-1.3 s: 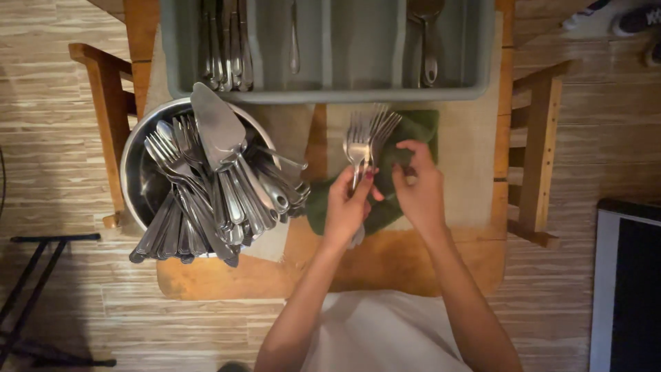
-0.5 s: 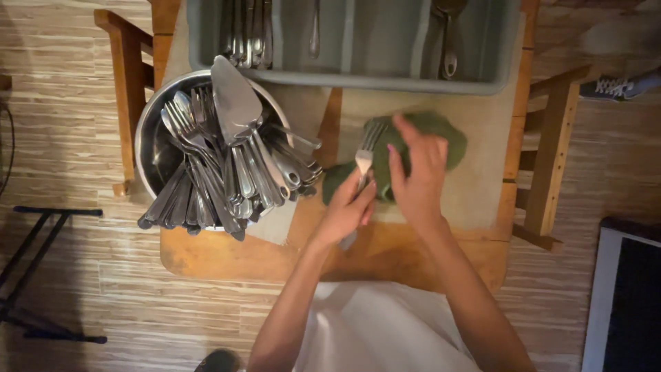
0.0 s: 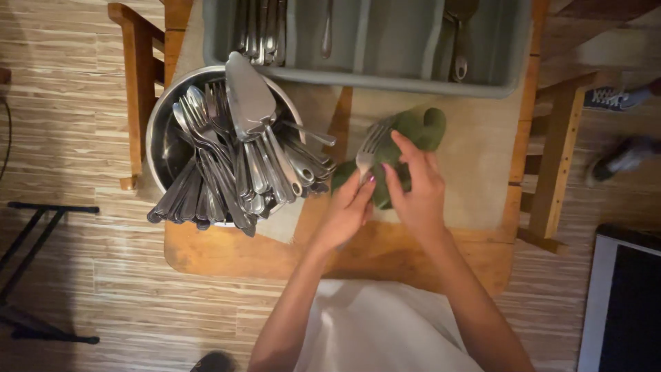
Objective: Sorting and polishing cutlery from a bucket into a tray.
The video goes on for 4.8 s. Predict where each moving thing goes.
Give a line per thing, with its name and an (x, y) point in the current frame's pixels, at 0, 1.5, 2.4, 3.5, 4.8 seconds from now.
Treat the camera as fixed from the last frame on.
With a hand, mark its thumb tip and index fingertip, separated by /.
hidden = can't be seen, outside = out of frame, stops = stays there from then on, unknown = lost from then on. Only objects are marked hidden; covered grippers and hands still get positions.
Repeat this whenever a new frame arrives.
first bunch of silver forks: (362, 174) (366, 176) (368, 169) (376, 176) (372, 180)
left hand: (372, 181)/(381, 169) (367, 172)/(385, 202) (365, 167)/(382, 194) (383, 179)/(391, 201) (384, 182)/(390, 205)
right hand: (388, 167)/(397, 136) (387, 166)/(392, 146) (383, 182)/(384, 158) (418, 175)/(429, 146) (410, 156)/(419, 136)

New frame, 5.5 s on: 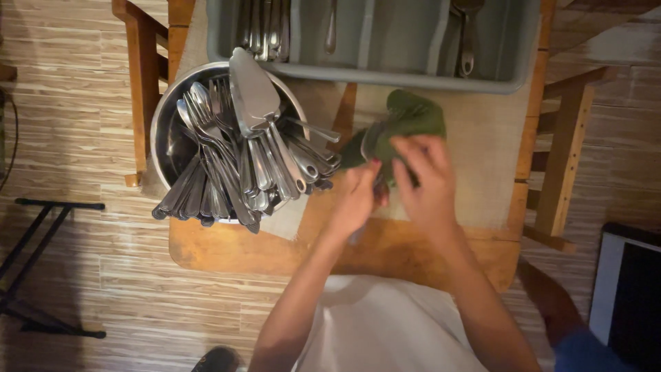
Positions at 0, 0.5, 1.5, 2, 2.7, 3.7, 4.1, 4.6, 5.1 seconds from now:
first bunch of silver forks: (370, 163) (379, 169) (402, 176) (417, 159) (416, 152) (429, 145) (419, 142) (417, 142) (397, 130)
green cloth: (401, 134) (401, 150) (373, 162) (387, 152) (391, 159) (382, 153) (379, 160) (384, 161) (426, 162)
left hand: (373, 160)/(386, 188) (369, 158)/(387, 193) (396, 177)/(401, 213) (403, 179)/(404, 204) (394, 179)/(399, 204) (415, 188)/(408, 206) (398, 189)/(388, 194) (396, 173)/(396, 194) (383, 166)/(393, 181)
right hand: (400, 161)/(402, 140) (428, 174)/(425, 154) (406, 165)/(407, 156) (434, 151)/(434, 137) (433, 163)/(431, 150) (431, 130)/(422, 127) (404, 159)/(408, 144) (423, 147)/(418, 152) (477, 153)/(473, 131)

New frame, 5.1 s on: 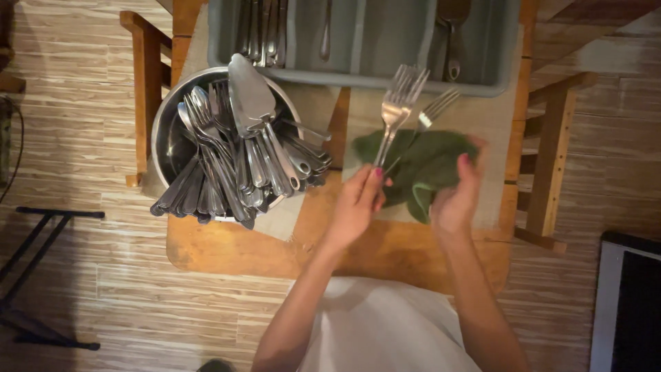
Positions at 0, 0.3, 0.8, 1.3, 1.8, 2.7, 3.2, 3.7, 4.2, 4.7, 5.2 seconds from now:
first bunch of silver forks: (390, 137) (395, 133) (397, 140) (398, 147) (413, 140) (407, 148) (407, 147) (411, 147) (411, 146) (407, 136) (407, 96)
green cloth: (418, 167) (402, 155) (407, 150) (367, 155) (372, 155) (392, 170) stops
left hand: (377, 171)/(387, 186) (380, 170)/(395, 174) (371, 169)/(381, 197) (378, 171)/(371, 207) (394, 176)/(392, 198) (404, 188)/(410, 196) (387, 170)/(403, 193) (379, 173)/(401, 200) (390, 177)/(399, 196) (385, 165)/(400, 180) (387, 123)/(404, 139)
right hand: (465, 158)/(462, 137) (395, 169)/(408, 144) (430, 152)/(439, 133) (400, 177)/(397, 154) (405, 144)/(409, 126) (405, 159)/(399, 156) (399, 165)/(396, 159) (399, 159)/(391, 166) (397, 163)/(389, 163) (395, 165)/(388, 159) (396, 130)/(393, 123)

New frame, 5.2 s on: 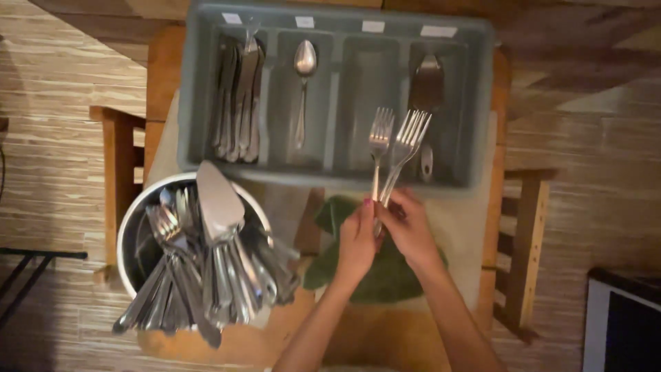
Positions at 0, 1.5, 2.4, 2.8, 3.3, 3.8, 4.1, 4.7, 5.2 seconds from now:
first bunch of silver forks: (388, 174) (366, 122) (361, 109) stops
left hand: (367, 203)/(385, 216) (378, 154)/(364, 139) (368, 237)/(361, 233) (333, 273)/(326, 273) (267, 291)/(257, 291) (226, 286)/(216, 285) (216, 281)/(208, 278) (214, 248)/(205, 235) (212, 240)/(210, 227)
right hand: (377, 206)/(374, 198) (367, 169)/(368, 157) (377, 249)/(368, 233) (335, 296)/(325, 285) (249, 315)/(241, 305) (201, 312)/(196, 301) (186, 309)/(183, 296) (215, 260)/(217, 245) (212, 243)/(214, 227)

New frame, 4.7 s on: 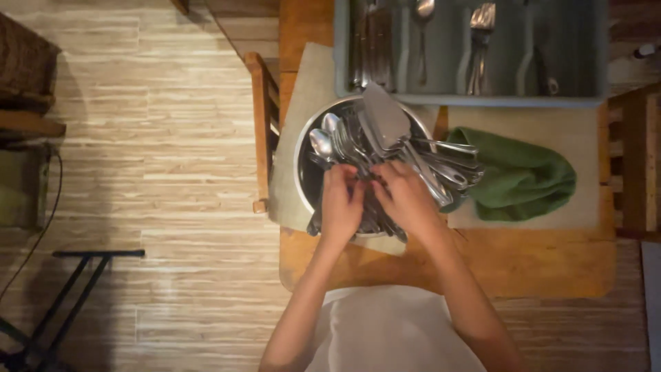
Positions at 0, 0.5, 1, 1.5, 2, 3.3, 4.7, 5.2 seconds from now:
second bunch of silver forks: hidden hidden (369, 166) (369, 165) (369, 160) (406, 173) (536, 182) (497, 166)
left hand: (360, 182)/(352, 170) (360, 173)/(356, 162) (358, 171)/(356, 164) (360, 169)/(357, 165) (370, 186)/(374, 175) (394, 194)/(412, 207) (533, 201)/(539, 200) (502, 183)/(501, 188)
right hand: (376, 185)/(375, 171) (370, 170)/(371, 155) (366, 166)/(375, 164) (368, 167)/(374, 164) (366, 155)/(371, 152) (403, 172)/(407, 185) (548, 185)/(538, 188) (521, 175)/(515, 167)

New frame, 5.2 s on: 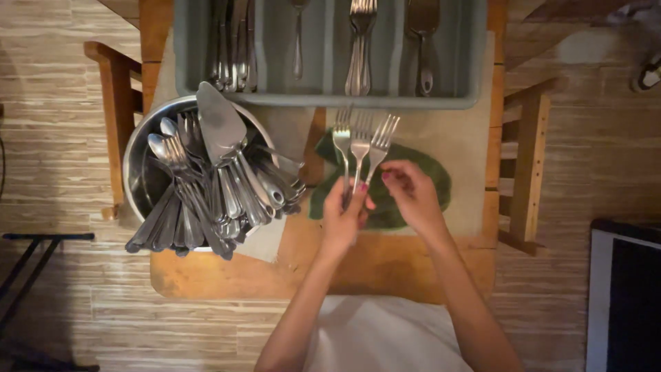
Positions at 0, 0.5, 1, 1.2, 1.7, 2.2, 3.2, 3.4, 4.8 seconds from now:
green cloth: (380, 181) (380, 181) (382, 156) (386, 154) (396, 158) (400, 157) (385, 174) (392, 180) (379, 183)
second bunch of silver forks: (358, 168) (360, 161) (359, 164) (362, 169) (358, 171) (377, 175) (362, 172) (364, 168) (375, 181)
left hand: (361, 187)/(364, 192) (360, 175)/(365, 165) (366, 186)/(368, 169) (365, 197)/(368, 173) (367, 195)/(367, 172) (379, 202)/(378, 170) (365, 199)/(362, 171) (362, 190)/(363, 160) (367, 189)/(377, 217)
right hand: (386, 177)/(384, 169) (388, 168)/(395, 158) (384, 185)/(391, 162) (404, 171)/(411, 148) (382, 196)/(390, 190) (415, 178)/(419, 164) (385, 200)/(389, 178) (400, 195)/(407, 175) (415, 179)/(416, 172)

